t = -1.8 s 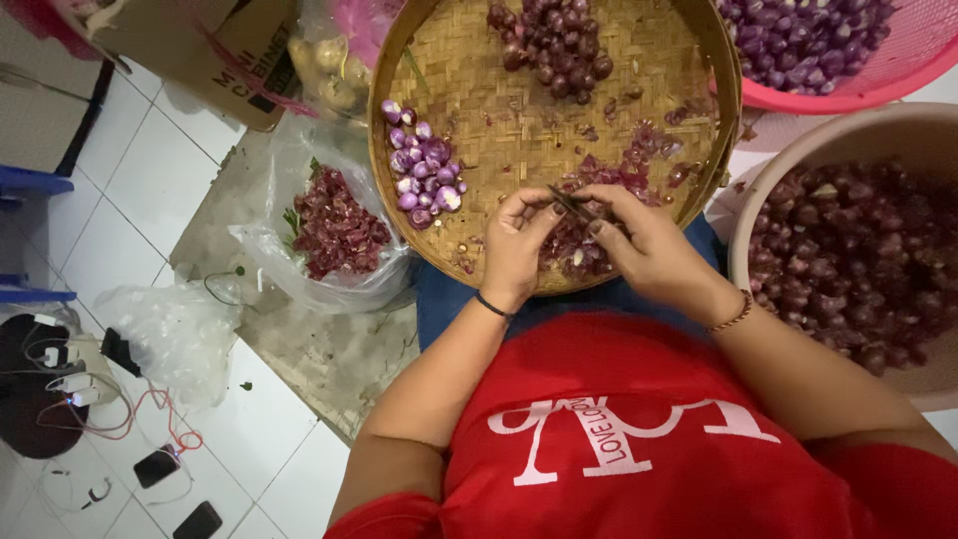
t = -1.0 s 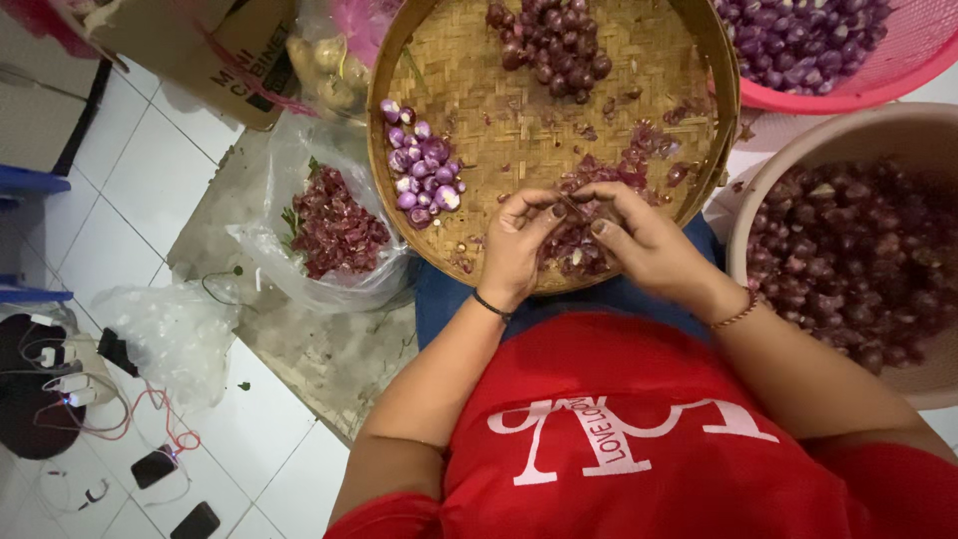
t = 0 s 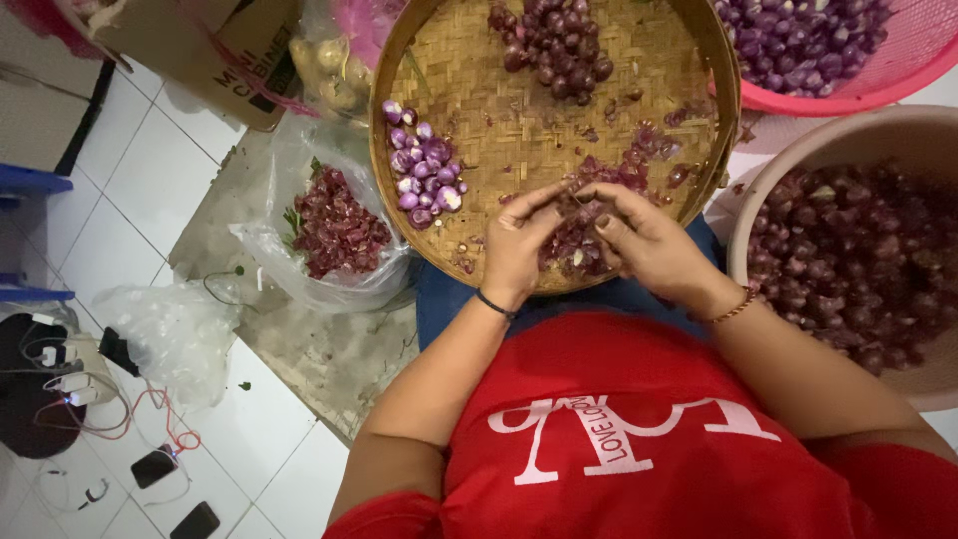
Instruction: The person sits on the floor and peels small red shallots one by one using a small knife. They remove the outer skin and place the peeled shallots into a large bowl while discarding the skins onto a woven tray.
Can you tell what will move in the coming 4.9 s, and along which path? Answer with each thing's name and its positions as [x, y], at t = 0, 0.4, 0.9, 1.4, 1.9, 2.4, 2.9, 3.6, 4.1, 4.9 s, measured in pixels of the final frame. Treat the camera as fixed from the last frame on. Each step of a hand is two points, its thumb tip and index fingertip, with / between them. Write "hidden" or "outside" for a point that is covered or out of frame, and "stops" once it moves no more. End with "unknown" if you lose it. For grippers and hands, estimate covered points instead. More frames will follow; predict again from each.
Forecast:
small knife: [584, 204] [594, 201] [605, 192] [570, 210] [580, 207] [601, 206] [612, 210] [638, 164] [548, 190] [544, 207]
small red shallot: hidden hidden hidden hidden hidden hidden hidden [544, 122] [537, 176] [532, 202]
left hand: [557, 211]/[562, 188] [558, 213]/[556, 186] [550, 212]/[554, 193] [556, 209]/[555, 192] [560, 213]/[560, 193] [479, 185]/[479, 169] [562, 120]/[555, 95] [534, 119]/[551, 105] [523, 187]/[529, 166] [535, 208]/[532, 192]
right hand: [597, 223]/[578, 198] [605, 214]/[589, 191] [617, 211]/[601, 183] [595, 232]/[585, 191] [596, 223]/[577, 196] [611, 220]/[599, 196] [615, 241]/[619, 212] [627, 182]/[623, 149] [572, 210]/[568, 164] [568, 226]/[562, 186]

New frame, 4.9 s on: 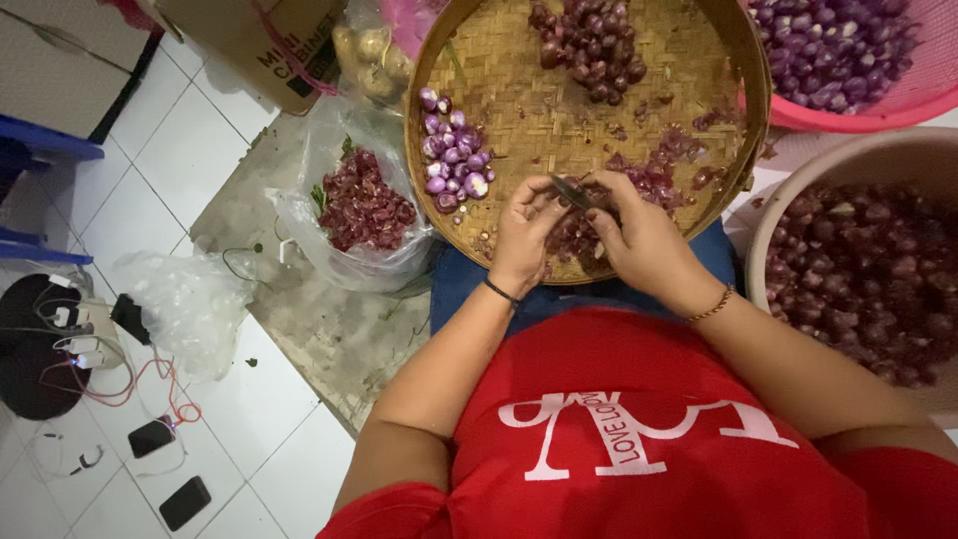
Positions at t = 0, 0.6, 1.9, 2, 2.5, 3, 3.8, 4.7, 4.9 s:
small knife: [573, 196] [589, 199] [629, 198] [610, 202] [582, 200] [588, 196] [596, 185] [621, 188] [597, 200]
small red shallot: [560, 193] [568, 190] [570, 197] [569, 196] [565, 199] [569, 200] stops
right hand: [596, 217]/[593, 177] [594, 212]/[585, 196] [634, 218]/[627, 187] [619, 223]/[615, 184] [604, 223]/[599, 188] [607, 220]/[595, 191] [620, 211]/[611, 176] [627, 208]/[616, 167] [616, 220]/[596, 188]

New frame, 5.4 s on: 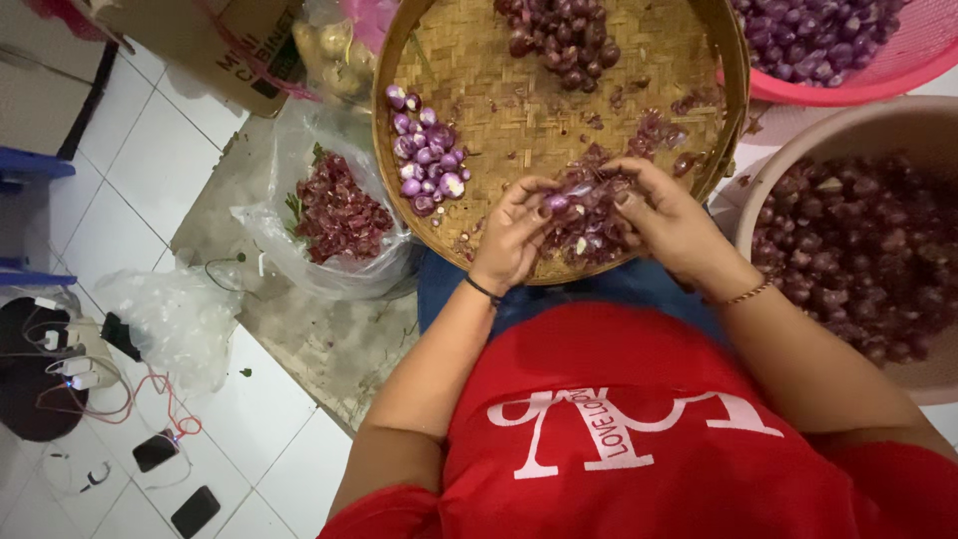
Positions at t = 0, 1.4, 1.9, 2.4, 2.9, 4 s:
small knife: [614, 180] [576, 199] [579, 207] [582, 215] [564, 203] [679, 184]
small red shallot: [557, 202] [549, 192] [551, 185] [539, 186] [544, 187] hidden
left hand: [548, 211]/[549, 183] [540, 200]/[549, 178] [542, 199]/[541, 177] [533, 196]/[535, 175] [538, 199]/[540, 177] [601, 103]/[600, 85]
right hand: [617, 202]/[604, 173] [599, 214]/[573, 181] [594, 225]/[565, 198] [598, 231]/[580, 207] [583, 219]/[566, 184] [690, 199]/[677, 178]

